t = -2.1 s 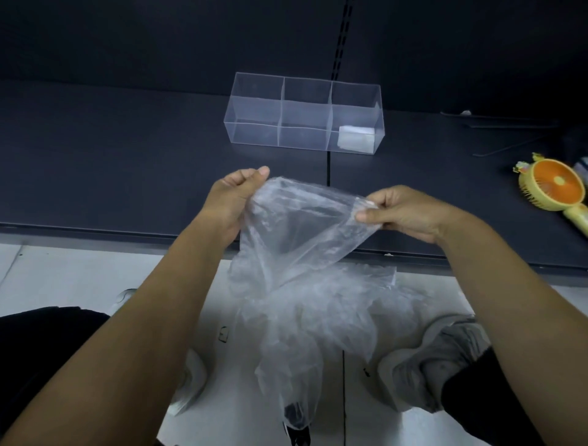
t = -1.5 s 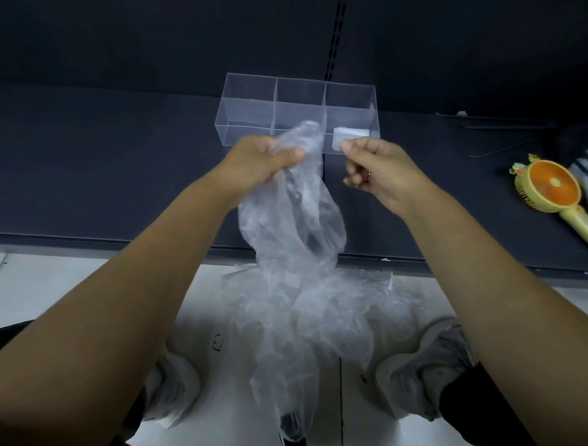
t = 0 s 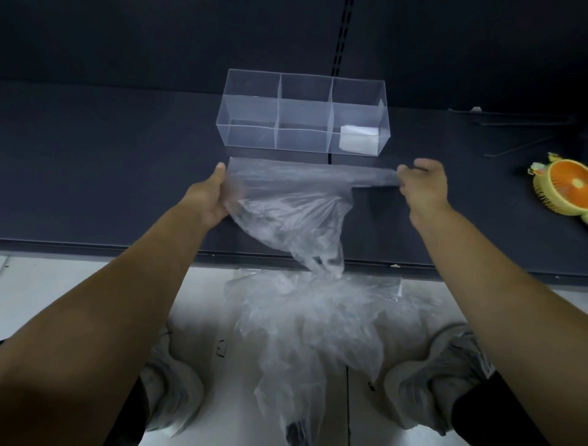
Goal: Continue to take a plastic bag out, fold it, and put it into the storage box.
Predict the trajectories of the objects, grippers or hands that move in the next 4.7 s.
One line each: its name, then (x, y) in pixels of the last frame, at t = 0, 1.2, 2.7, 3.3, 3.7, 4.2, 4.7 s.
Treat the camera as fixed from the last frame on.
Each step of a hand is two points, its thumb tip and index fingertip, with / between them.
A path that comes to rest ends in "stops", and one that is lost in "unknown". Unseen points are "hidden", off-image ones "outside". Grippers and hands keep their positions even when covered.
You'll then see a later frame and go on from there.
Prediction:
clear plastic bag: (294, 200) (297, 211) (294, 218) (287, 214) (284, 212) (288, 197) (287, 195)
left hand: (228, 164)/(238, 180) (232, 211)/(239, 237) (264, 213)/(249, 183) (252, 285)/(269, 251) (237, 244)/(238, 247) (232, 183)/(234, 188) (226, 178)/(224, 168)
right hand: (400, 168)/(407, 163) (382, 244)/(385, 246) (330, 192)/(347, 169) (305, 287)/(302, 249) (378, 256)/(377, 258) (379, 186)/(377, 190) (367, 174)/(374, 178)

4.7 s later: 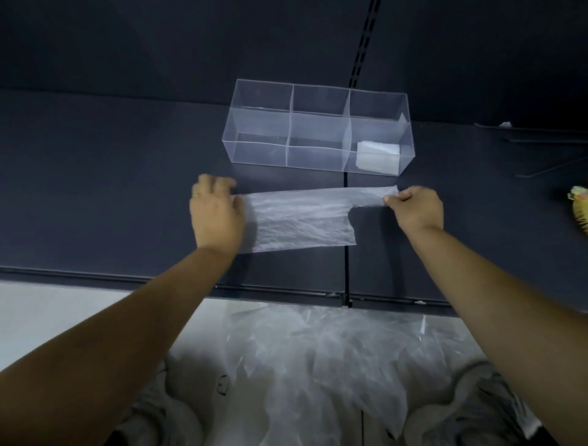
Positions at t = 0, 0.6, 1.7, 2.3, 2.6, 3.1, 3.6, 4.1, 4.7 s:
clear plastic bag: (299, 219) (292, 219) (315, 230) (314, 236) (314, 236) (314, 234) (320, 232) (319, 233) (323, 256)
left hand: (231, 200)/(229, 189) (280, 233)/(258, 198) (296, 263)/(305, 248) (255, 241)/(254, 244) (257, 229)/(259, 237) (250, 227)/(246, 214) (292, 271)/(264, 231) (292, 271)/(268, 230) (396, 311)/(374, 251)
right hand: (387, 196)/(395, 200) (293, 215)/(306, 182) (355, 252)/(364, 225) (369, 232)/(365, 233) (368, 213)/(361, 236) (364, 223)/(365, 231) (290, 255)/(295, 220) (397, 220)/(400, 212) (409, 279)/(410, 271)

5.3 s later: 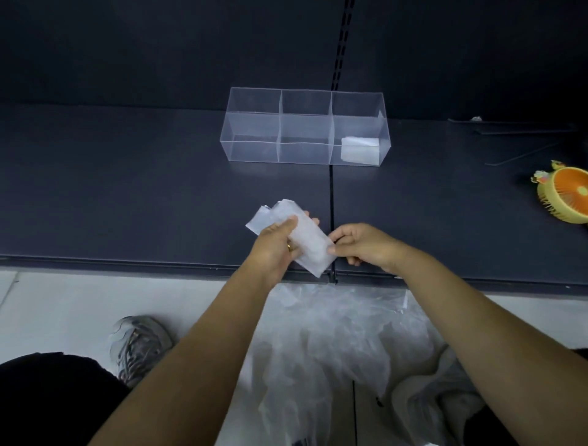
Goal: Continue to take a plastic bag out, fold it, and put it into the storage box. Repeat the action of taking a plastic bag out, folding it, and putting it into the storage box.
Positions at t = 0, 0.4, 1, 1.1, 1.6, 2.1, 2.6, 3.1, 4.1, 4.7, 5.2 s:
clear plastic bag: (299, 235) (294, 241) (286, 237) (288, 239) (284, 240) (285, 240) (285, 242) (290, 234) (360, 138) (359, 147) (359, 147)
left hand: (296, 220)/(309, 217) (244, 212)/(246, 205) (301, 239)/(309, 244) (290, 237)/(300, 240) (258, 230)/(266, 229) (288, 252)/(270, 218) (294, 259)/(268, 217) (304, 255)/(263, 217) (302, 228)/(285, 202) (300, 230)/(285, 202) (301, 239)/(294, 233)
right hand: (328, 251)/(327, 247) (329, 248)/(333, 243) (331, 249)/(314, 224) (316, 254)/(305, 235) (300, 241)/(299, 236) (286, 244)/(297, 237) (304, 236)/(310, 237) (302, 233)/(307, 216) (375, 137)/(385, 132) (327, 276)/(332, 287) (345, 288)/(364, 306)

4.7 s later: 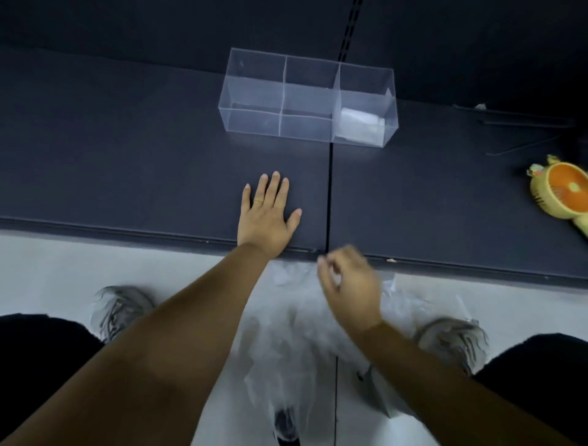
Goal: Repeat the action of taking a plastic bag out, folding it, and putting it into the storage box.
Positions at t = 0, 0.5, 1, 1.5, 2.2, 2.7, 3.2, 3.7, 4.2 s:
clear plastic bag: hidden (322, 301) (333, 236) (358, 234) (338, 241) (323, 233) (298, 210) (297, 214) (297, 217)
left hand: (296, 208)/(282, 177) (298, 216)/(289, 210) (328, 227)/(330, 233) (296, 205)/(305, 211) (315, 231)/(319, 217) (304, 146)/(301, 138) (255, 139)/(255, 152) (244, 159)/(244, 166) (245, 164)/(246, 170)
right hand: (322, 255)/(326, 266) (341, 268)/(359, 286) (410, 190)/(357, 202) (373, 221)/(366, 229) (358, 262)/(377, 190) (348, 187)/(355, 197) (402, 187)/(401, 191) (411, 163)/(406, 156) (389, 181)/(385, 181)

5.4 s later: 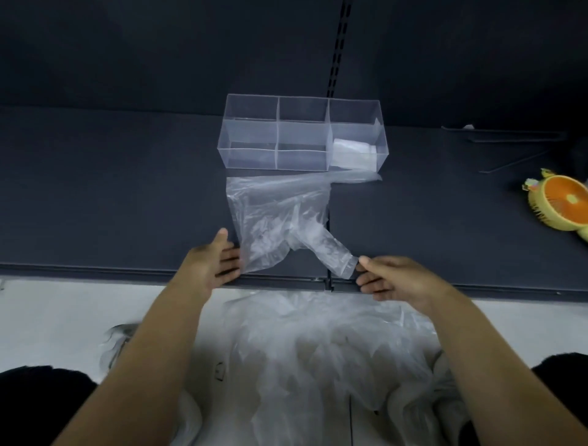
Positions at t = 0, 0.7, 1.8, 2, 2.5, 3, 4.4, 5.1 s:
clear plastic bag: (285, 219) (293, 224) (302, 233) (300, 235) (281, 234) (282, 220) (282, 221) (291, 231)
left hand: (228, 229)/(237, 247) (236, 261)/(238, 267) (279, 252)/(261, 219) (273, 312)/(276, 268) (249, 270)/(249, 270) (228, 201)/(225, 208) (287, 250)/(278, 213) (296, 248)/(300, 246)
right hand: (359, 257)/(358, 273) (409, 254)/(399, 247) (419, 245)/(441, 226) (352, 260)/(369, 232) (340, 272)/(340, 274) (366, 203)/(368, 206) (322, 248)/(325, 233) (307, 264)/(302, 237)

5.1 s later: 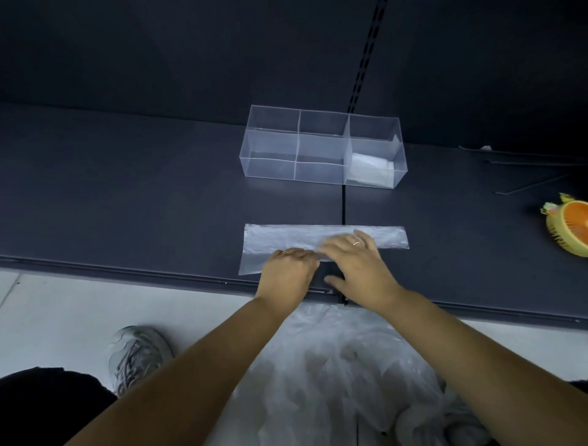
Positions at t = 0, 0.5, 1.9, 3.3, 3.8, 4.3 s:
clear plastic bag: (308, 242) (312, 240) (320, 240) (313, 257) (317, 266) (317, 259)
left hand: (312, 260)/(315, 257) (254, 236)/(252, 240) (293, 265)/(270, 227) (320, 246)/(332, 244) (269, 227)/(271, 217) (327, 274)/(331, 272)
right hand: (322, 276)/(318, 248) (346, 234)/(346, 241) (389, 235)/(392, 219) (345, 264)/(341, 263) (351, 281)/(354, 274) (355, 262)/(349, 251)

